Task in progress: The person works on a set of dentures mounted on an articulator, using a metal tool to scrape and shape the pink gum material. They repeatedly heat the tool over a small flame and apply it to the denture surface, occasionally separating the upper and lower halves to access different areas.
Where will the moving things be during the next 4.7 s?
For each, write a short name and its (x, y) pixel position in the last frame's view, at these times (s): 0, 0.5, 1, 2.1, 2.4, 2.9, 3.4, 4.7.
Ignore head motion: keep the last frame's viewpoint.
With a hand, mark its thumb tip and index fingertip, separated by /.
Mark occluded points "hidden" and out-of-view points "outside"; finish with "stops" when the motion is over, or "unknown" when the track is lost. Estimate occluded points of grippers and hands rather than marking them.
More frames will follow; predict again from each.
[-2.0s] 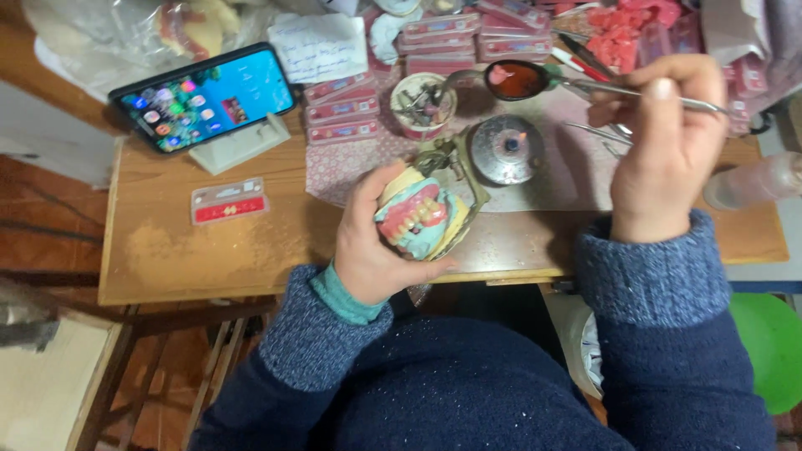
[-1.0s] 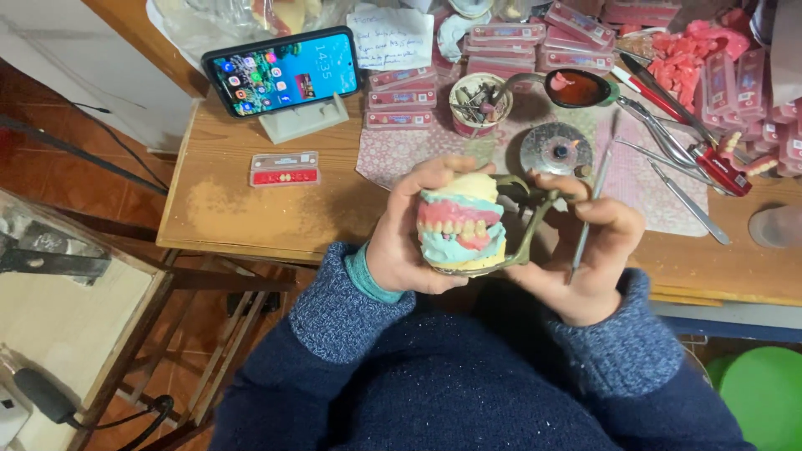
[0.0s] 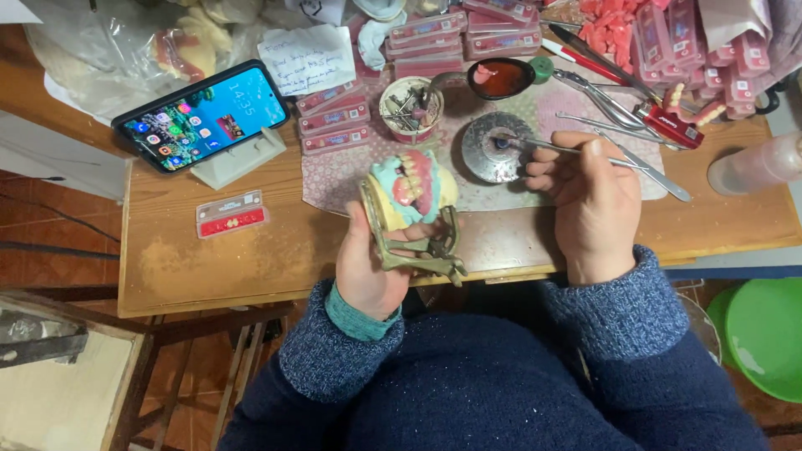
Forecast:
metal wax spatula: (576, 153) (572, 153) (589, 90) (536, 199) (542, 192) (590, 135) (586, 140) (590, 97)
upper denture model with articulator arm: (432, 185) (456, 192) (450, 187) (459, 203) (459, 202) (457, 201) (463, 200) (465, 204)
lower denture model with articulator frame: (392, 200) (411, 199) (411, 193) (417, 210) (418, 209) (415, 207) (422, 209) (422, 211)
left hand: (345, 202)/(411, 174) (375, 189)/(408, 160) (388, 202)/(411, 160) (394, 217)/(424, 167) (393, 218)/(424, 166) (395, 216)/(422, 166) (407, 219)/(421, 167) (408, 220)/(422, 167)
right hand: (597, 143)/(562, 140) (600, 144)/(574, 144) (618, 78)/(598, 91) (575, 186)/(550, 197) (584, 178)/(559, 194) (630, 127)/(590, 140) (610, 122)/(584, 139) (606, 86)/(583, 95)

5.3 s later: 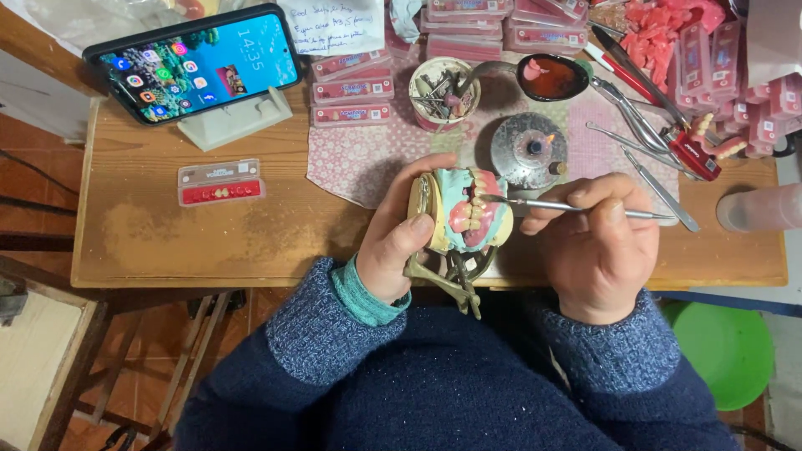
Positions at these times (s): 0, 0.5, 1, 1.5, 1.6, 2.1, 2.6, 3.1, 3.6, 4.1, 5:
metal wax spatula: (576, 208) (571, 226) (575, 244) (572, 218) (573, 224) (565, 221) (642, 144) (644, 122) (572, 205) (572, 208) (617, 164)
upper denture model with articulator arm: (491, 208) (490, 208) (491, 209) (490, 210) (490, 209) (489, 210) (489, 205) (490, 189) (494, 195) stops
lower denture model with articulator frame: (442, 212) (441, 212) (442, 212) (442, 214) (441, 213) (441, 214) (441, 204) (442, 195) (446, 198) stops
left hand: (427, 221)/(449, 159) (423, 221)/(449, 160) (428, 225)/(447, 159) (427, 225)/(448, 160) (427, 225)/(448, 160) (423, 223)/(450, 159) (421, 215)/(448, 157) (413, 200)/(440, 152) (416, 203)/(445, 157) (418, 209)/(445, 159) (421, 223)/(446, 154)
right hand: (616, 205)/(577, 209) (605, 230)/(575, 227) (600, 257)/(576, 247) (613, 229)/(570, 222) (611, 229)/(568, 223) (611, 220)/(567, 219) (664, 137)/(629, 133) (675, 118)/(637, 118) (607, 213)/(575, 212) (608, 216)/(578, 215) (644, 156)/(616, 152)

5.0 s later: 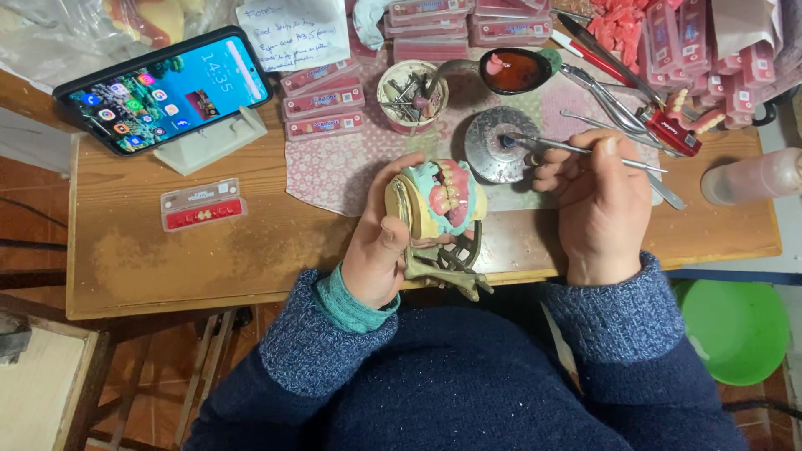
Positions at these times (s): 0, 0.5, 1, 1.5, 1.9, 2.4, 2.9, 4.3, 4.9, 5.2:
metal wax spatula: (586, 153) (598, 143) (607, 91) (609, 111) (548, 204) (547, 202) (546, 210) (541, 214) (610, 118) (606, 102)
left hand: (390, 228)/(417, 159) (405, 215)/(417, 156) (395, 215)/(409, 158) stops
right hand: (611, 143)/(584, 141) (627, 131)/(592, 134) (631, 82)/(601, 100) (653, 110)/(614, 129) (592, 188)/(557, 205) (585, 199)/(552, 205) (580, 208)/(547, 213) (579, 222)/(541, 219) (637, 114)/(598, 113) (622, 89)/(593, 85)

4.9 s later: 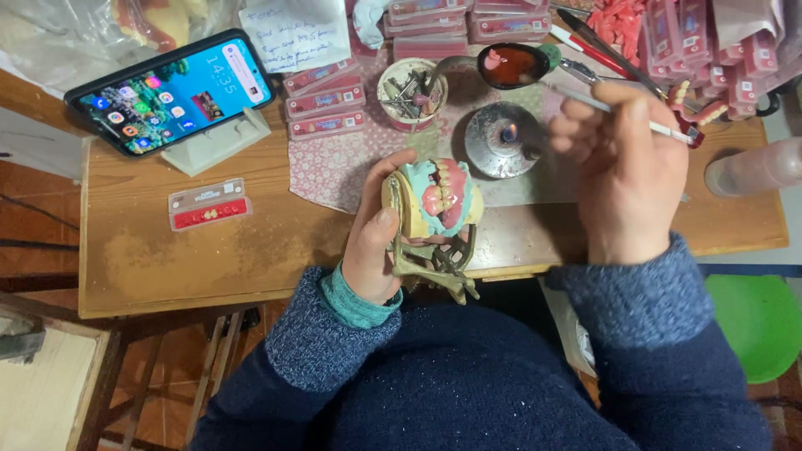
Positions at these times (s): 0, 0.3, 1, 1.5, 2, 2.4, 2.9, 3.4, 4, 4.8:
metal wax spatula: (612, 110) (608, 94) (539, 196) (543, 210) (548, 221) (542, 226) (539, 198) (545, 203) (544, 200) (553, 218)
right hand: (639, 106)/(600, 105) (623, 81)/(594, 77) (577, 195)/(546, 197) (577, 215)/(546, 214) (578, 227)/(550, 224) (573, 232)/(543, 225) (577, 210)/(538, 199) (587, 214)/(546, 206) (577, 213)/(537, 196) (586, 229)/(548, 211)

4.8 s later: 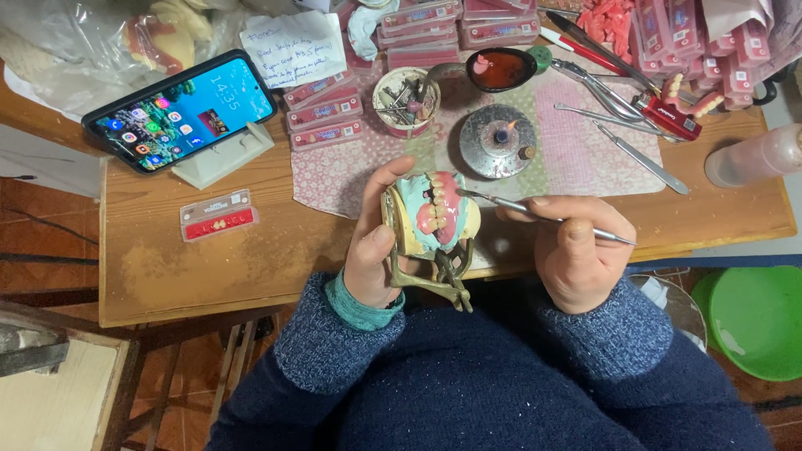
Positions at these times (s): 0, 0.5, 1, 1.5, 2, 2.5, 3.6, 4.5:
metal wax spatula: (545, 217) (541, 217) (529, 237) (605, 109) (613, 182) (518, 250) (507, 258) (479, 217)
upper denture model with articulator arm: (457, 208) (455, 207) (453, 205) (451, 193) (433, 199) (380, 231) (413, 255) (328, 253)
lower denture model with articulator frame: (411, 217) (408, 218) (408, 216) (406, 207) (417, 235) (401, 255) (444, 264) (436, 288)
left hand: (390, 228)/(410, 161) (390, 230)/(409, 161) (390, 228)/(406, 159) (391, 232)/(399, 156) (430, 288)/(369, 158) (442, 280)/(328, 223) (414, 349)/(379, 222) (233, 238)/(332, 188)
right hand: (577, 226)/(541, 210) (557, 225)/(528, 208) (533, 247)/(518, 224) (613, 101)/(595, 100) (614, 187)/(593, 158) (479, 291)/(507, 253) (442, 320)/(498, 246) (465, 286)/(481, 224)

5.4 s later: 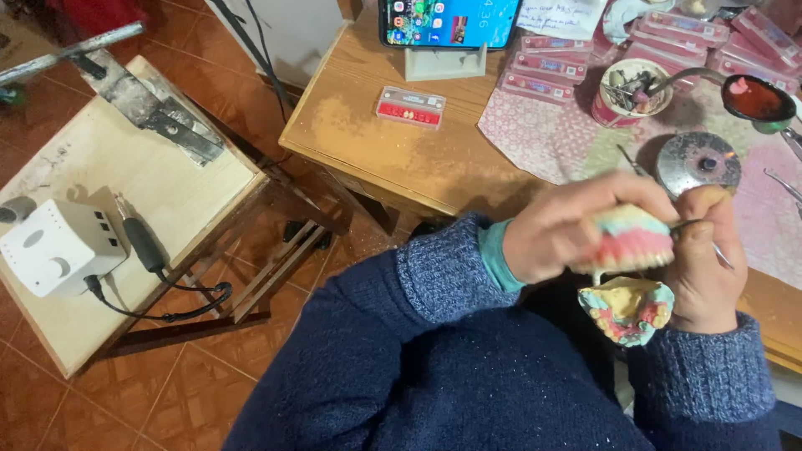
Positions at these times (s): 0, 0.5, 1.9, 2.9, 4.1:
metal wax spatula: (677, 207) outside hidden (630, 251) outside
upper denture model with articulator arm: (627, 238) (545, 108) (485, 136) stops
lower denture model with articulator frame: (625, 309) (677, 298) (756, 269) stops
clear case of teeth on red strip: (411, 106) (411, 106) (390, 103) (541, 254) hidden
left hand: (583, 226)/(653, 219) (542, 87)/(547, 80) (392, 129)/(378, 78) (550, 287)/(569, 234) (658, 45)/(664, 40)
right hand: (701, 227)/(685, 230) outside (798, 283)/outside (585, 257)/(615, 263) outside

